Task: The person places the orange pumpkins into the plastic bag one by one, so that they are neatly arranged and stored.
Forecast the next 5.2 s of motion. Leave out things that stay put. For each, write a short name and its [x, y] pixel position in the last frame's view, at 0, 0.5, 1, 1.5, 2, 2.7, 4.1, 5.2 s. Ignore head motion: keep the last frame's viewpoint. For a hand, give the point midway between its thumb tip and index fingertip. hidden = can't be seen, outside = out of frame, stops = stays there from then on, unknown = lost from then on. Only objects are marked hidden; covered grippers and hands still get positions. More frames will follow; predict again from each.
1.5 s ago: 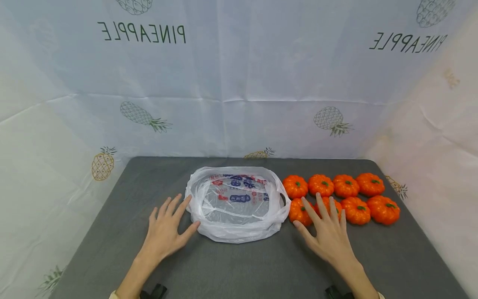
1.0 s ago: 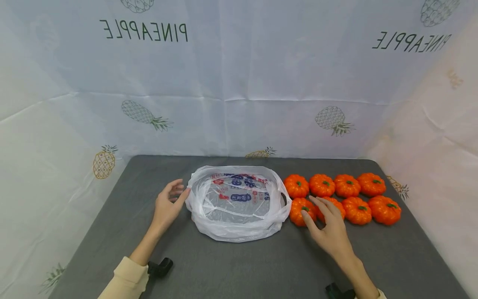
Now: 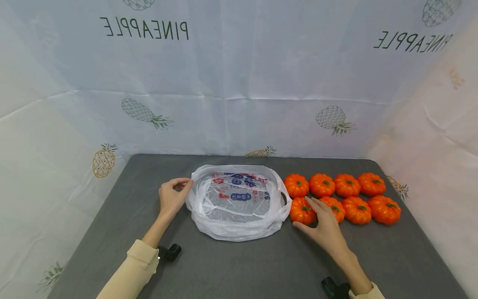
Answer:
small orange pumpkin: [302, 211] [301, 215] [305, 213] [292, 204] [267, 194] [227, 183] [211, 184] [211, 183]
right hand: [302, 213] [302, 217] [305, 214] [291, 206] [264, 195] [223, 183] [211, 184] [215, 182]

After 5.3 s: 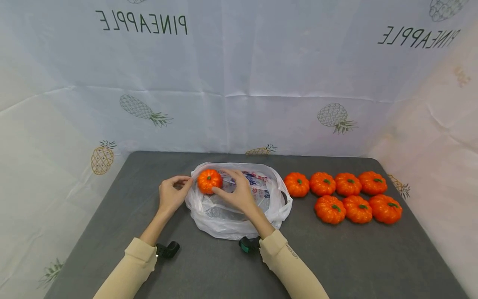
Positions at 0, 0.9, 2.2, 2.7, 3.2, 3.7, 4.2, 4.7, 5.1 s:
small orange pumpkin: [330, 209] [330, 209] [329, 208] [327, 209] [316, 213] [316, 214] [314, 213] [308, 205] [294, 198]
right hand: [216, 180] [258, 188] [324, 207] [326, 208] [313, 212] [313, 213] [314, 209] [307, 204] [293, 197]

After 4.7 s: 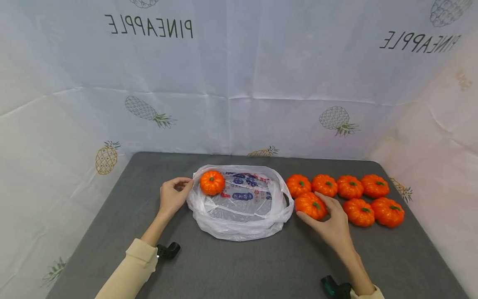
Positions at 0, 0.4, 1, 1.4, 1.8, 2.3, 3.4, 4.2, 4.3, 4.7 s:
small orange pumpkin: [310, 207] [296, 199] [270, 192] [253, 187] [241, 181] [235, 181] stops
right hand: [309, 205] [295, 198] [266, 193] [246, 187] [236, 181] [230, 179] [232, 182] unknown

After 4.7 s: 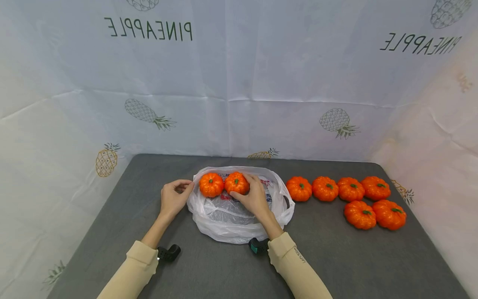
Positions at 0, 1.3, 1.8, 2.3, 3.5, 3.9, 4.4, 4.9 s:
small orange pumpkin: [360, 215] [360, 215] [360, 215] [360, 215] [358, 212] [351, 216] stops
right hand: [235, 184] [251, 188] [269, 192] [297, 196] [357, 212] [350, 213] stops

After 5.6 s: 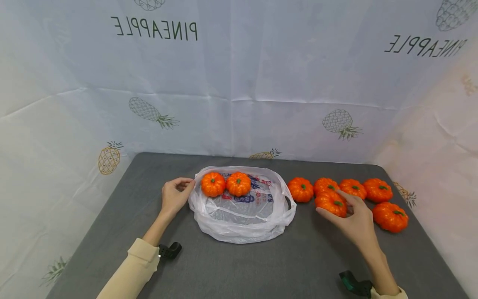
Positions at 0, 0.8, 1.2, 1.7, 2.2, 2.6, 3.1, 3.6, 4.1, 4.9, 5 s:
small orange pumpkin: [331, 204] [290, 191] [276, 188] [266, 185] [262, 183] stops
right hand: [330, 201] [287, 189] [273, 186] [261, 183] [257, 181] [259, 181] [260, 184] [261, 186] [260, 184] [266, 186] [268, 186]

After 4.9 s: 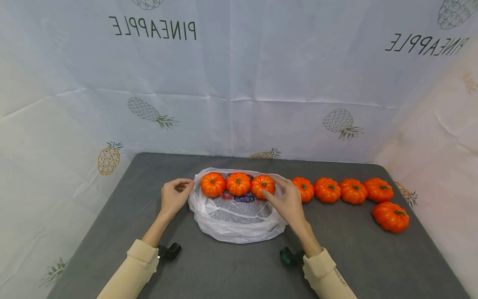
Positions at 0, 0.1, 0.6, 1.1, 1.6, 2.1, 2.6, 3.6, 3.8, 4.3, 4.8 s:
small orange pumpkin: [391, 217] [391, 217] [391, 217] [391, 217] [391, 217] [391, 217] [391, 217] [379, 217] [371, 217] [352, 219] [351, 220]
right hand: [266, 186] [268, 186] [288, 185] [318, 187] [346, 189] [371, 192] [393, 202] [380, 212] [371, 212] [352, 214] [351, 219]

